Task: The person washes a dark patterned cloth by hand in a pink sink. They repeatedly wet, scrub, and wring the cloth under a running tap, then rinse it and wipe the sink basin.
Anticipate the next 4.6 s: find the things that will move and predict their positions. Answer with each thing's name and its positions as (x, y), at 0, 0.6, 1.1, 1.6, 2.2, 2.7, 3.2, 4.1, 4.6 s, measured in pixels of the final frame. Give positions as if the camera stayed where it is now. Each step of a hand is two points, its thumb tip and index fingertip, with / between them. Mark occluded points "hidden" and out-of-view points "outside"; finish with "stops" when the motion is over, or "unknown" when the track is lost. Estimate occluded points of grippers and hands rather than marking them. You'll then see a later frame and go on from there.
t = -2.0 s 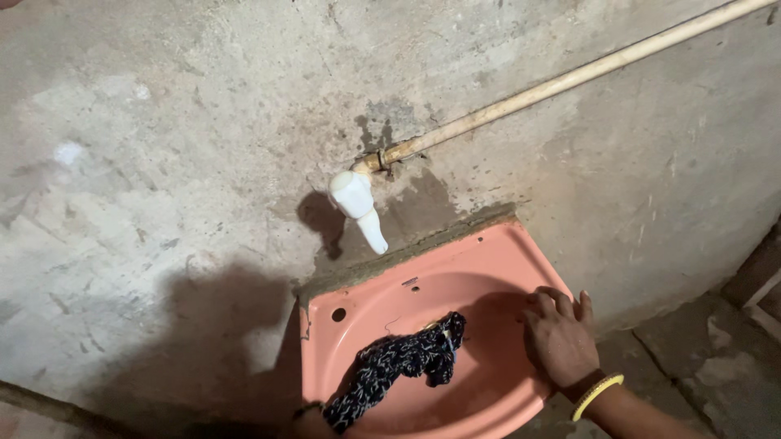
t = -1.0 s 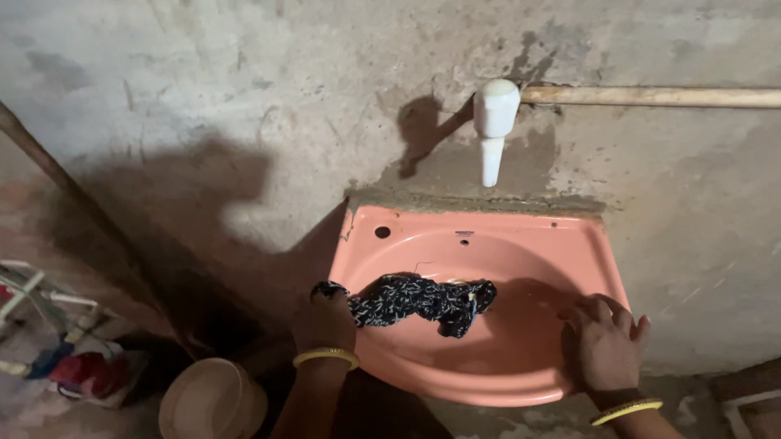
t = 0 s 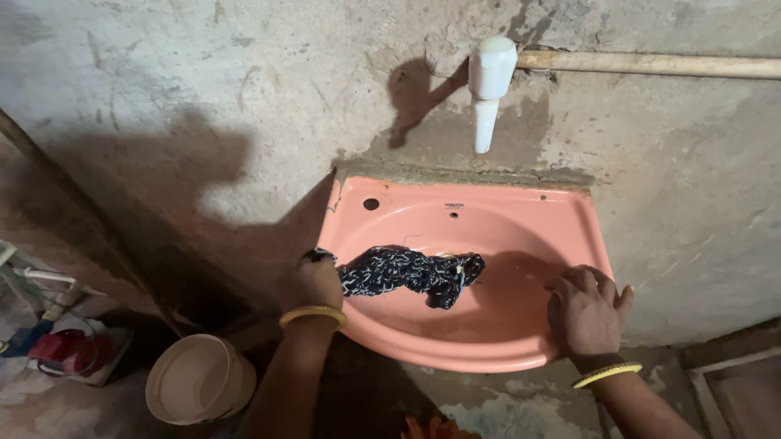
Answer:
dark patterned cloth: (397, 271) (349, 252) (346, 265) (358, 277) (349, 268) (376, 296) (409, 301) (457, 312) (486, 301)
left hand: (323, 261)/(323, 259) (307, 212)/(320, 204) (310, 304)/(324, 294) (375, 357)/(393, 341) (336, 318)/(351, 310) (374, 366)/(393, 356) (457, 379)/(467, 371) (545, 380)/(542, 373) (621, 340)/(615, 338)
right hand: (555, 298)/(550, 288) (530, 303)/(532, 290) (525, 304)/(526, 291) (525, 299)/(526, 290) (530, 291)/(528, 283) (536, 282)/(539, 279) (537, 283)/(537, 279) (675, 286)/(625, 277) (724, 317)/(668, 302)

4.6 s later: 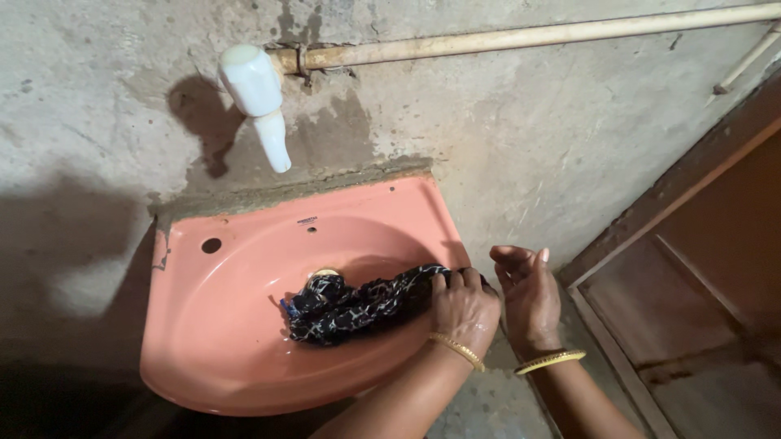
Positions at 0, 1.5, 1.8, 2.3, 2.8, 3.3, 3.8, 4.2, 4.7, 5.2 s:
dark patterned cloth: (360, 306) (215, 329) (223, 330) (222, 331) (274, 331) (275, 329) (283, 329) (329, 317) (335, 314) (322, 309)
left hand: (483, 299)/(479, 298) (201, 385)/(216, 369) (229, 400)/(238, 382) (201, 386)/(218, 372) (340, 388)/(348, 367) (317, 398)/(321, 376) (359, 402)/(357, 363) (441, 332)/(444, 308) (442, 317)/(453, 297) (397, 263)/(394, 230)
right hand: (548, 252)/(508, 252) (446, 258)/(437, 252) (454, 257)/(440, 248) (442, 261)/(433, 255) (462, 265)/(450, 243) (458, 263)/(448, 244) (481, 266)/(480, 234) (480, 267)/(482, 236) (475, 273)/(478, 235) (462, 297)/(479, 288)

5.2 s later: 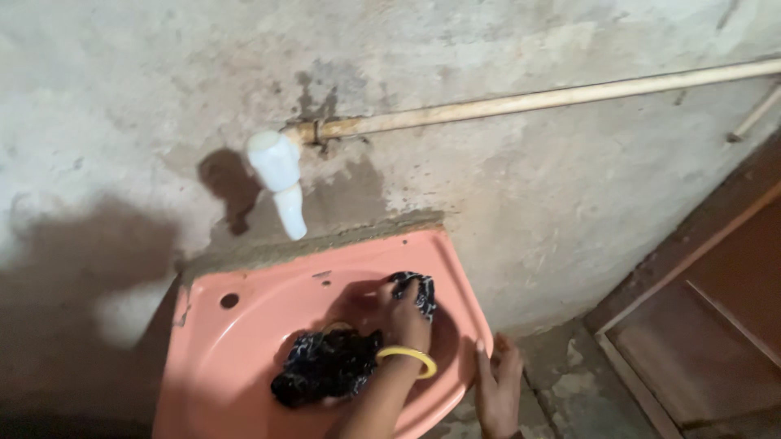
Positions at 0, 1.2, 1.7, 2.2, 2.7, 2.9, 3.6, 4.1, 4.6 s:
dark patterned cloth: (342, 360) (343, 361) (334, 373) (325, 369) (343, 374) (325, 382) (351, 356) (328, 348) (354, 339)
left hand: (415, 313)/(413, 280) (424, 377)/(437, 356) (355, 415)/(376, 405) (358, 419)/(381, 407) (380, 414)/(396, 406) (346, 434)/(362, 430) (446, 327)/(450, 307) (380, 279)/(376, 265) (326, 276)/(320, 263)
right hand: (481, 348)/(498, 338) (453, 385)/(472, 354) (443, 396)/(465, 358) (438, 392)/(466, 360) (437, 393)/(466, 356) (435, 393)/(465, 356) (439, 397)/(467, 356) (435, 394)/(473, 361) (467, 331)/(491, 302)

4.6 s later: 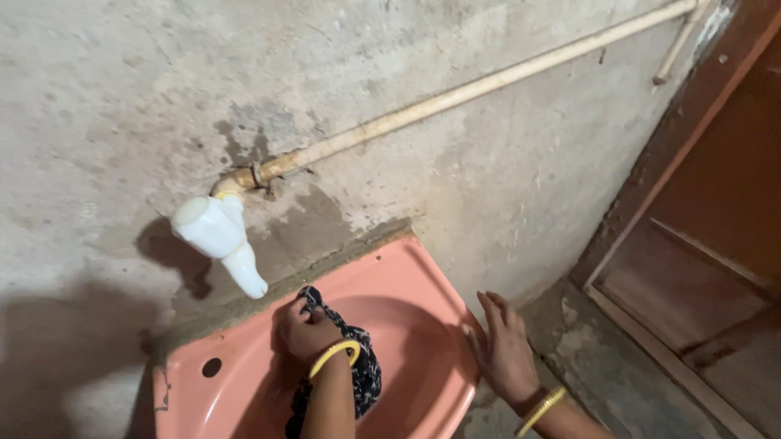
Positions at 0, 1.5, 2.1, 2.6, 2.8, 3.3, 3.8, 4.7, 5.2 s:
dark patterned cloth: (360, 366) (325, 391) (336, 391) (348, 388) (338, 390) (337, 363) (328, 373) (351, 370) (312, 383)
left hand: (314, 310)/(305, 299) (352, 305)/(348, 289) (404, 312)/(399, 294) (435, 333)/(442, 313) (400, 310)/(396, 291) (274, 339)/(260, 330) (298, 346)/(296, 310) (339, 321)/(347, 306) (270, 379)/(271, 344)
right hand: (469, 329)/(484, 295) (463, 306)/(465, 296) (467, 302)/(467, 298) (469, 300)/(472, 304) (471, 302)/(473, 301) (470, 301)/(472, 299) stops

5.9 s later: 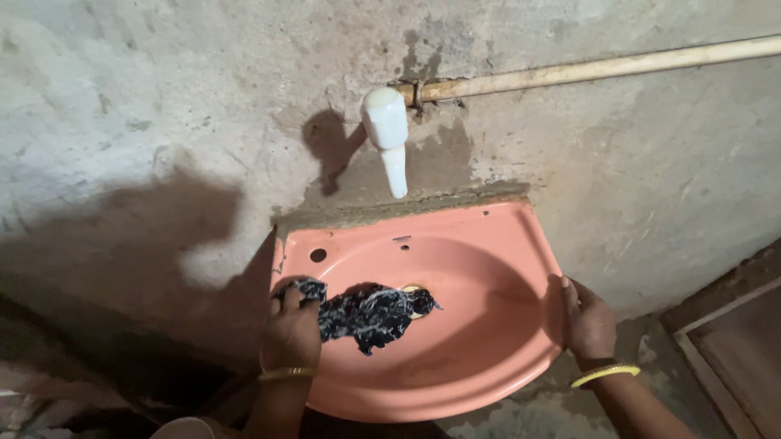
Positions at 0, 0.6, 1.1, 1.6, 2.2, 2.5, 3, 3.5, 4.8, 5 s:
dark patterned cloth: (364, 313) (386, 312) (371, 308) (371, 310) (373, 317) (378, 317) (401, 302) (423, 298) (437, 285) (439, 284)
left hand: (310, 310)/(316, 302) (375, 269)/(384, 259) (329, 277)/(323, 252) (330, 268)/(336, 250) (328, 289)/(311, 278) (335, 267)/(332, 262) (458, 246)/(446, 233) (499, 237)/(502, 226) (529, 225)/(530, 205) (529, 225)/(529, 205)

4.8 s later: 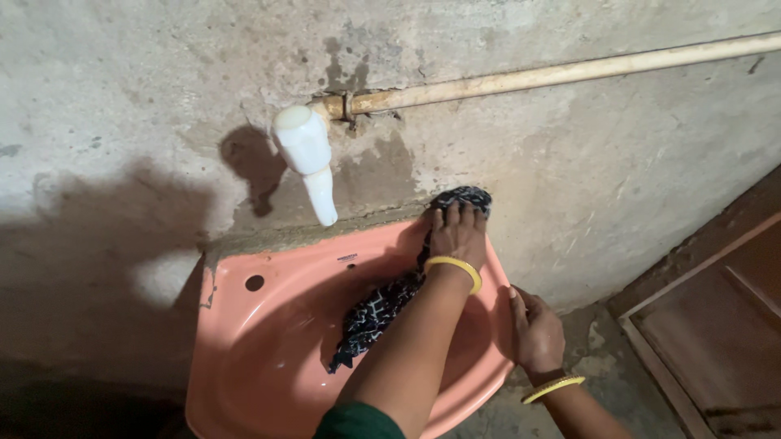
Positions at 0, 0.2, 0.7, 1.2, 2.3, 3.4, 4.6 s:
dark patterned cloth: (389, 300) (392, 298) (394, 298) (402, 300) (393, 306) (319, 344) (323, 354)
left hand: (478, 233)/(479, 212) (479, 233)/(478, 212) (476, 231)/(473, 208) (490, 266)/(493, 247) (369, 272)/(369, 248) (272, 317)/(268, 289) (279, 391)/(271, 393)

